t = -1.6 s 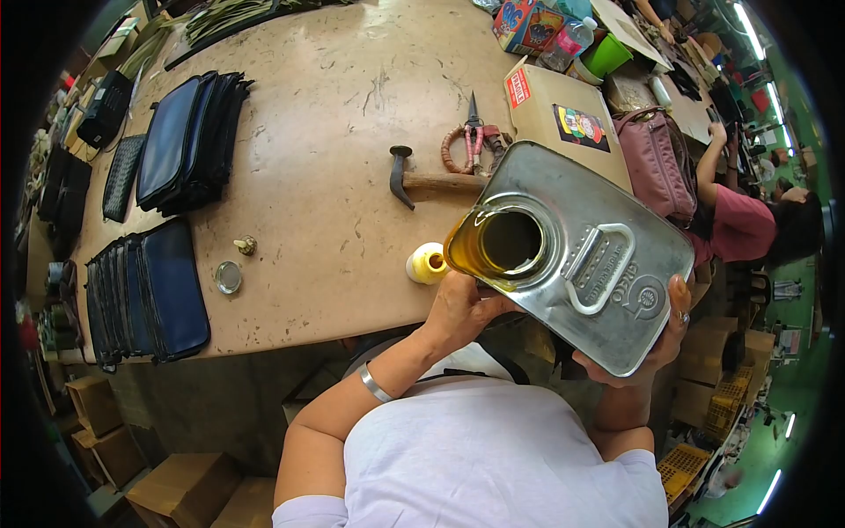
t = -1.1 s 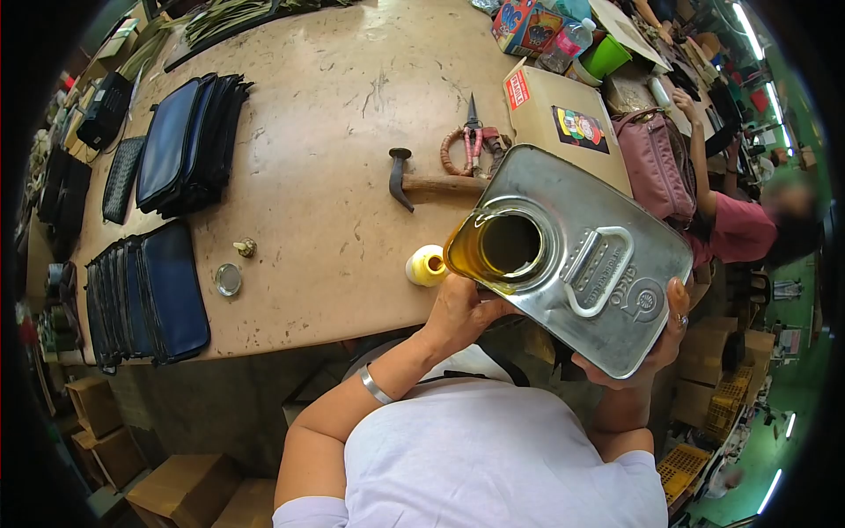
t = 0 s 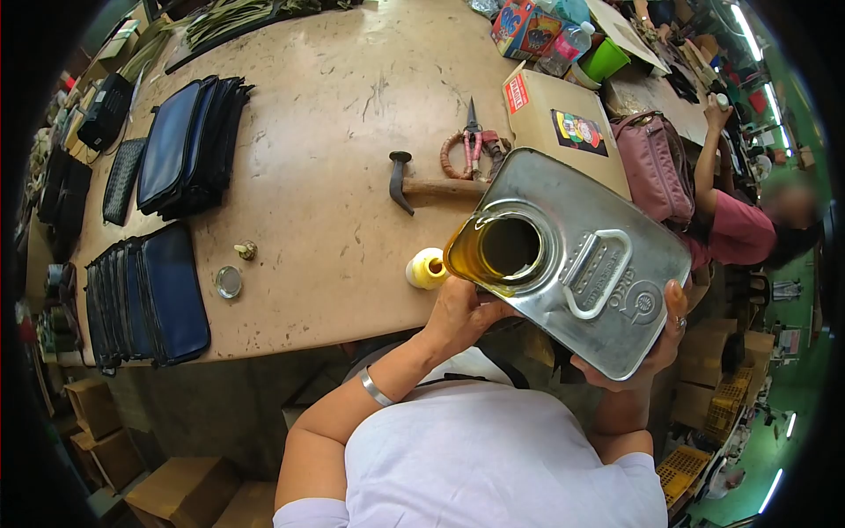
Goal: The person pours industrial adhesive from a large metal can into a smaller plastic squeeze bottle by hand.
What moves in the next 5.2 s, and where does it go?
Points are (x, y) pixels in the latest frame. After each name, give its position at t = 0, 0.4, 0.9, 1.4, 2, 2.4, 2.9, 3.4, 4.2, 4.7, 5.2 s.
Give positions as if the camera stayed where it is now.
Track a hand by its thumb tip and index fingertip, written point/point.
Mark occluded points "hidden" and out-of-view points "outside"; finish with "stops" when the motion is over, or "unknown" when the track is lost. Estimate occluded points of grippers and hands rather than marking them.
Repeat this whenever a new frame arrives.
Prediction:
left hand: (518, 306)/(512, 267) (519, 308)/(513, 268) (519, 308)/(514, 269) (520, 311)/(516, 271) (521, 311)/(514, 270) (520, 307)/(515, 271) (519, 307)/(512, 268) (518, 309)/(510, 268) (513, 308)/(498, 267) (503, 318)/(490, 267) (422, 301)/(396, 247)
right hand: (570, 363)/(672, 279) (570, 365)/(674, 280) (569, 366)/(670, 281) (568, 363)/(668, 283) (567, 359)/(668, 280) (567, 358)/(671, 277) (568, 358)/(666, 274) (567, 362)/(661, 282) (566, 347)/(653, 264) stops

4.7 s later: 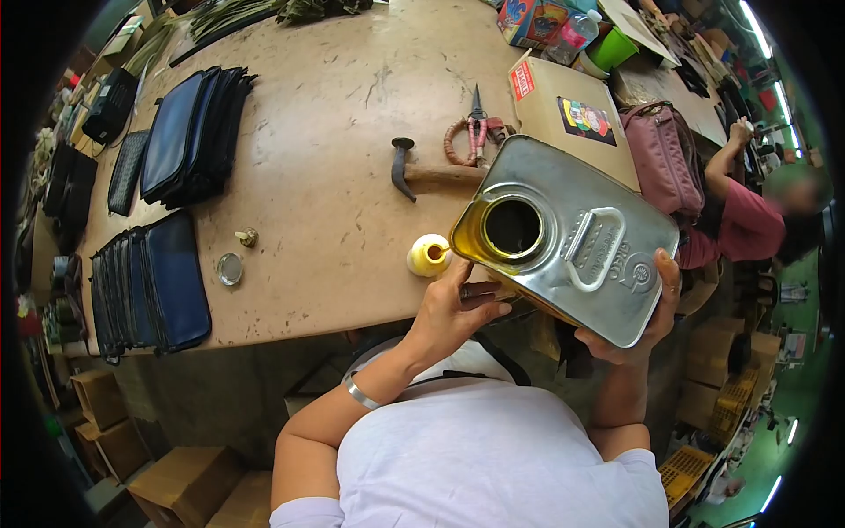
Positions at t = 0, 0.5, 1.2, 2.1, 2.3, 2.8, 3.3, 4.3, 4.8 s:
large yellow metal adhesive can: (565, 242) (563, 242) (560, 243) (597, 252) (606, 263) (603, 274) (594, 274) (577, 287) (577, 287)
small plastic squeeze bottle: (428, 255) (428, 255) (423, 246) (493, 228) (534, 224) (541, 210) (544, 200) (493, 213) (486, 215)
left hand: (504, 308)/(492, 254) (422, 289)/(395, 233) (445, 269)/(426, 216) (494, 268)/(498, 194) (524, 262)/(552, 187) (524, 248)/(561, 177) (526, 243)/(563, 166) (489, 259)/(503, 179) (480, 255)/(498, 178)
right hand: (571, 336)/(659, 248) (567, 338)/(658, 248) (564, 338)/(655, 250) (603, 334)/(684, 260) (610, 336)/(687, 279) (600, 373)/(680, 301) (579, 374)/(662, 314) (570, 246)/(547, 216) (600, 266)/(593, 212)

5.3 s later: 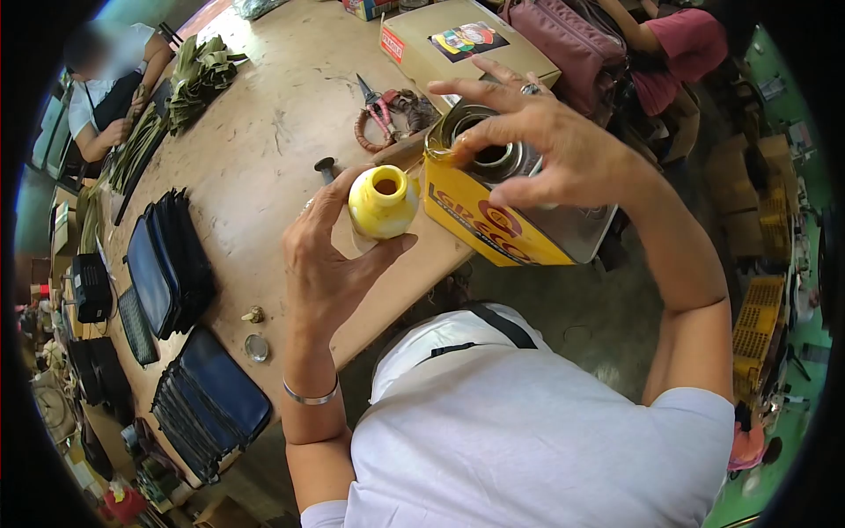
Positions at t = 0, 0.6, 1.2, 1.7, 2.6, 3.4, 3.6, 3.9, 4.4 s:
small plastic squeeze bottle: (382, 205) (384, 224) (378, 233) (387, 229) (386, 216) (382, 197) (366, 209) (353, 229) (354, 226)
left hand: (403, 235)/(372, 171) (409, 251)/(377, 190) (404, 258)/(373, 199) (411, 255)/(380, 195) (409, 243)/(379, 185) (405, 229)/(373, 153) (385, 245)/(351, 167) (384, 264)/(317, 179) (383, 252)/(313, 181)
right hand: (496, 195)/(467, 150) (460, 220)/(466, 133) (488, 233)/(503, 141) (491, 223)/(501, 133) (430, 228)/(436, 156) (488, 222)/(506, 150) (489, 219)/(509, 146) (401, 335)/(412, 197) (467, 228)/(446, 170)

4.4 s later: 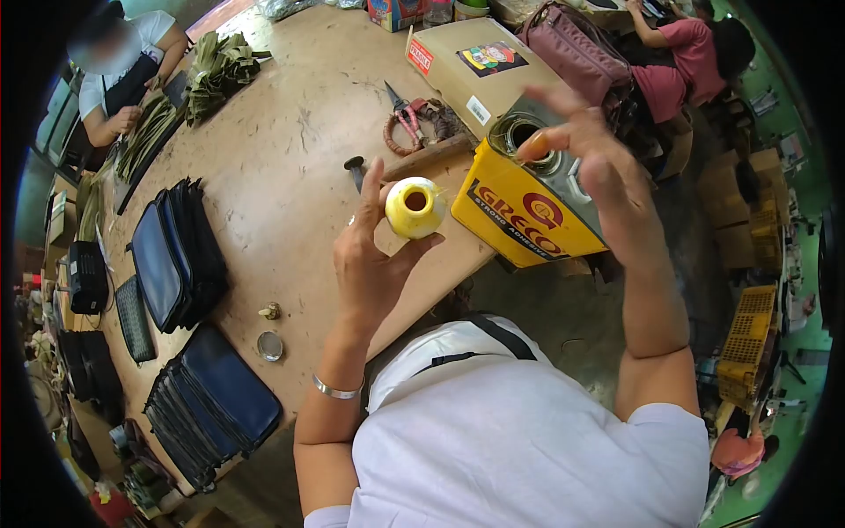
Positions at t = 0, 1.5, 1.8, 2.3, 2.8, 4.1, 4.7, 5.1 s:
small plastic squeeze bottle: (413, 209) (266, 359) (278, 346) (284, 335) (292, 320) (297, 285) stops
glue-crusted nozzle cap: (269, 312) (265, 338) (253, 337) (253, 332) (256, 314) (286, 282) stops
round metal can lid: (269, 346) (269, 346) (269, 346) (269, 346) (269, 346) (269, 346) (262, 351) (469, 239)
left hand: (436, 237)/(379, 161) (293, 364)/(254, 345) (306, 354)/(265, 329) (313, 348)/(277, 315) (316, 334)/(287, 300) (323, 295)/(266, 274) (279, 353)/(232, 335) (494, 265)/(393, 192)
right hand: (574, 184)/(517, 157) (265, 334)/(255, 294) (273, 338)/(236, 296) (278, 327)/(223, 287) (281, 314)/(229, 269) (596, 181)/(583, 126) (499, 280)/(486, 211) (510, 249)/(466, 152)

